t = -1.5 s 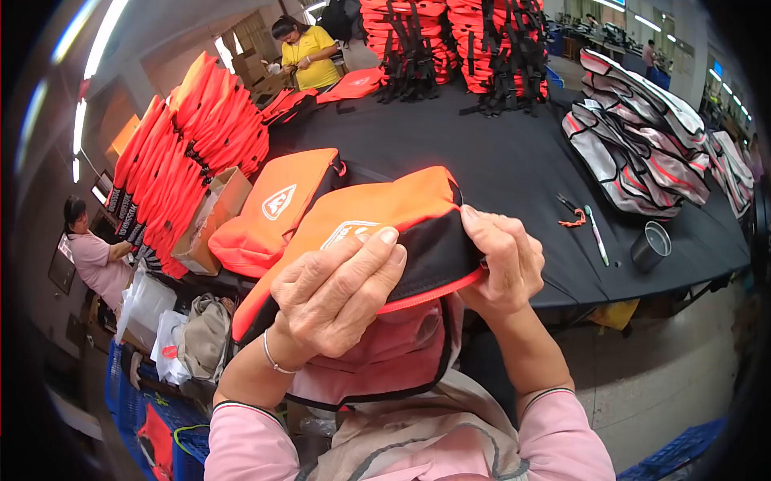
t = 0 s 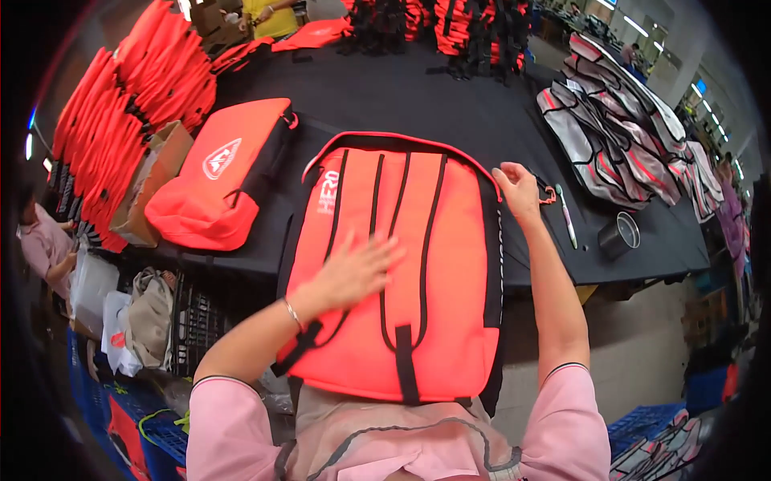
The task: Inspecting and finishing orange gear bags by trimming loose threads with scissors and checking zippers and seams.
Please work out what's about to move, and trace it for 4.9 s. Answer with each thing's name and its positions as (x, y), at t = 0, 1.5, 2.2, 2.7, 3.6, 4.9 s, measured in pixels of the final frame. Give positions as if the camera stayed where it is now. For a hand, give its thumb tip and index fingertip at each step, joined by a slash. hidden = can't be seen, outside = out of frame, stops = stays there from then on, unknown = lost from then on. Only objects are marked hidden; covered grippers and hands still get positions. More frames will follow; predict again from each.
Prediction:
orange and black backpack with shoulder straps: (395, 271) (419, 271) (425, 270) (443, 269) (383, 255) (394, 270)
left hand: (388, 281)/(400, 251) (423, 295)/(425, 294) (426, 285)/(426, 281) (438, 277)/(448, 264) (342, 128)/(342, 120) (348, 150)/(394, 160)
right hand: (493, 171)/(502, 165) (458, 300)/(468, 315) (411, 217)/(424, 224) (423, 198)/(427, 207) (370, 141)/(371, 124) (401, 140)/(411, 166)

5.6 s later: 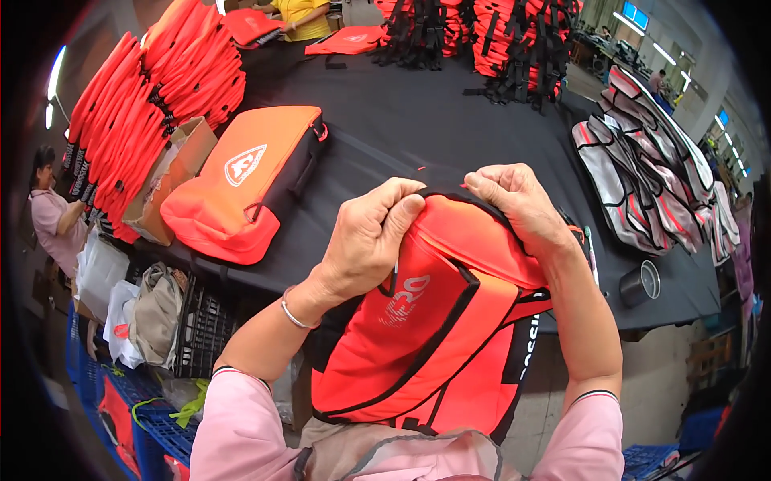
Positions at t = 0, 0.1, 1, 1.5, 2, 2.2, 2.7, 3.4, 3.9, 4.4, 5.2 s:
orange and black backpack with shoulder straps: (431, 315) (431, 316) (429, 315) (443, 303) (440, 282) (439, 279) (432, 295) (425, 305) (430, 305) (453, 303) (428, 299)
small thread snips with orange cord: (569, 221) (569, 221) (569, 221) (569, 221) (569, 221) (569, 221) (569, 221) (569, 221) (577, 233) (550, 223) (520, 204)
left hand: (420, 198)/(422, 197) (412, 191)/(416, 211) (385, 205)/(396, 210) (413, 188)/(400, 181) (360, 148)/(353, 150) (350, 144)/(336, 158) (371, 206)/(385, 182) (412, 157)/(402, 138) (410, 164)/(411, 152) (477, 256)/(476, 231) (491, 265)/(494, 238)
right hand: (466, 178)/(467, 205) (471, 172)/(471, 188) (461, 194)/(469, 193) (494, 204)/(489, 181) (532, 204)/(526, 207) (541, 186)/(541, 210) (506, 234)/(495, 211) (478, 162)/(485, 166) (551, 203)/(553, 203) (548, 236)/(549, 231) (503, 219)/(522, 218)

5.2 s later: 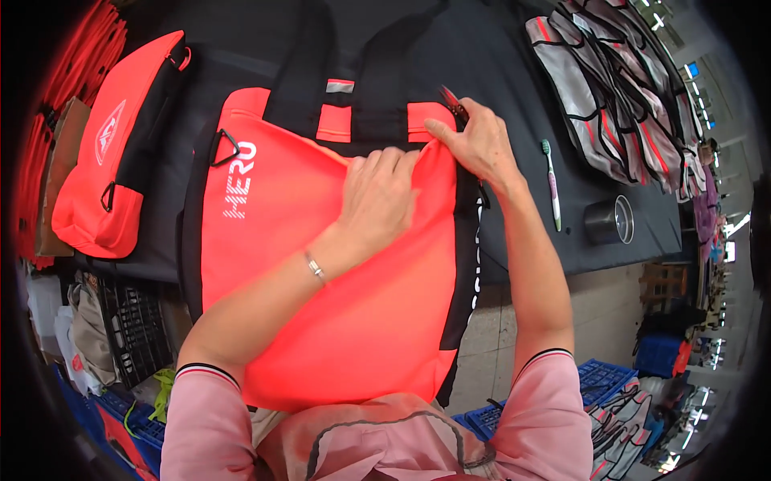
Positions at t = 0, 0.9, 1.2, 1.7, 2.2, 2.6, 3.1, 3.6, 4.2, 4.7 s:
orange and black backpack with shoulder straps: (331, 247) (335, 257) (336, 258) (332, 256) (334, 257) (337, 255) (337, 256) (339, 259) (337, 262) (341, 256)
small thread snips with orange cord: (455, 106) (467, 138) (465, 138) (465, 141) (465, 140) (435, 148) (426, 164) (476, 149) (480, 156) (385, 111)
left hand: (416, 191)/(417, 153) (406, 173)/(406, 166) (407, 167)/(402, 164) (407, 173)/(407, 165) (406, 169)/(399, 170) (393, 166)/(390, 166) (396, 169)/(393, 166) (451, 274)/(445, 268) (323, 208)/(308, 210) (328, 169)/(327, 157)
right hand: (431, 126)/(460, 123) (442, 155)/(457, 161) (441, 155)/(457, 161) (441, 158)/(459, 167) (441, 160)/(461, 163) (441, 154)/(448, 135) (431, 164)/(443, 156) (441, 173)/(470, 141) (449, 172)/(472, 141) (362, 117)/(372, 102)

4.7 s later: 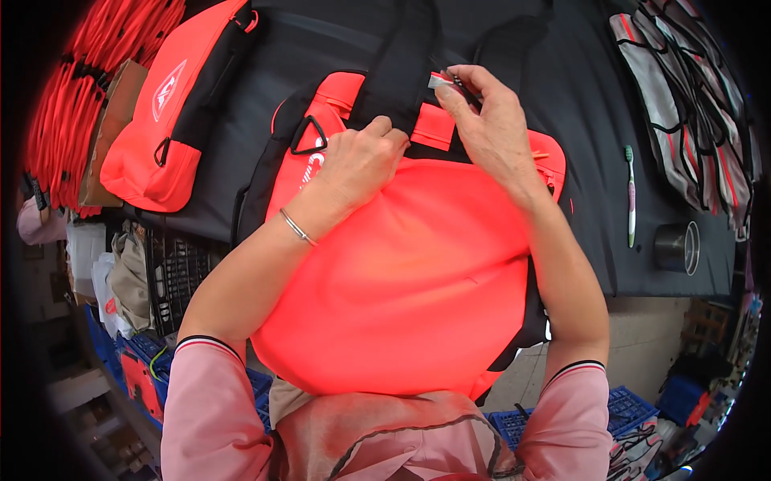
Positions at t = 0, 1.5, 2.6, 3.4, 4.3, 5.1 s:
orange and black backpack with shoulder straps: (404, 238) (397, 235) (396, 236) (393, 237) (386, 228) (377, 241)
small thread snips with orange cord: (464, 90) (480, 109) (453, 89) (423, 133) (468, 109) (367, 158)
left hand: (399, 145)/(399, 133) (388, 132)/(388, 129) (403, 140)/(402, 132) (390, 129)/(389, 128) (354, 119)/(331, 98) (315, 144)/(335, 113)
right hand: (439, 94)/(450, 79) (463, 105)/(464, 99) (452, 101)/(457, 92) (423, 140)/(441, 132) (441, 106)/(461, 106) (376, 154)/(360, 132)

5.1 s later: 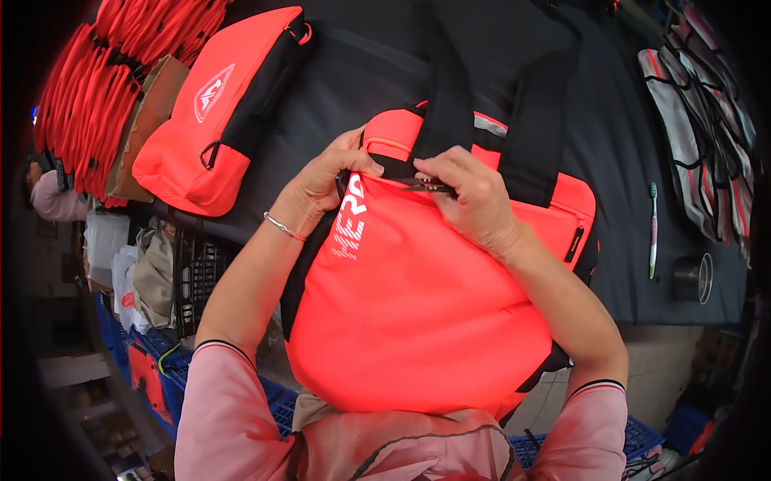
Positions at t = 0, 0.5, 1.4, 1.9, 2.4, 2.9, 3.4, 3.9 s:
orange and black backpack with shoulder straps: (431, 265) (421, 285) (413, 289) (414, 291) (422, 291) (413, 288) (412, 277) (419, 276)
small thread snips with orange cord: (428, 185) (407, 199) (450, 188) (431, 200) (431, 149) (448, 194) (506, 202) (471, 234)
left hand: (382, 167)/(398, 139) (369, 189)/(396, 153) (370, 196)/(393, 162) (368, 199)/(395, 163) (374, 197)/(398, 160) (370, 198)/(395, 161) (389, 198)/(361, 140) (362, 158)/(360, 126)
right hand: (435, 182)/(424, 161) (424, 173)/(417, 161) (447, 199)/(459, 179) (445, 198)/(422, 178) (417, 160)/(417, 148) (447, 200)/(461, 185) (476, 207)/(496, 182) (476, 234)/(471, 224)

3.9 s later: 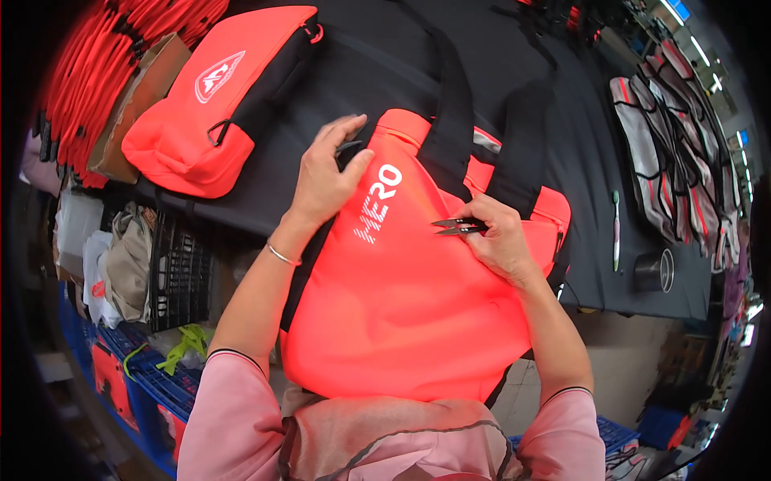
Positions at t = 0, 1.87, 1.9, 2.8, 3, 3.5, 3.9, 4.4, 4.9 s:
orange and black backpack with shoulder straps: (416, 262) (423, 258) (423, 258) (430, 260) stops
small thread snips with orange cord: (461, 226) (448, 157) (448, 157) (553, 156) (549, 156) (531, 153) (505, 174) (481, 170) (483, 170)
left hand: (372, 151)/(371, 123) (422, 137)/(416, 155) (423, 137)/(417, 156) (447, 194)/(460, 169) (441, 184)/(443, 166) (448, 162)/(423, 129) (450, 146)/(433, 153) (450, 140)/(431, 154) (451, 145)/(438, 155)
right hand: (465, 227)/(462, 218) (446, 161)/(461, 157) (447, 161)/(461, 157) (541, 145)/(550, 147) (540, 148)/(548, 147) (530, 153)/(531, 150) (497, 175)/(508, 171) (480, 177)/(494, 172) (483, 175)/(497, 173)

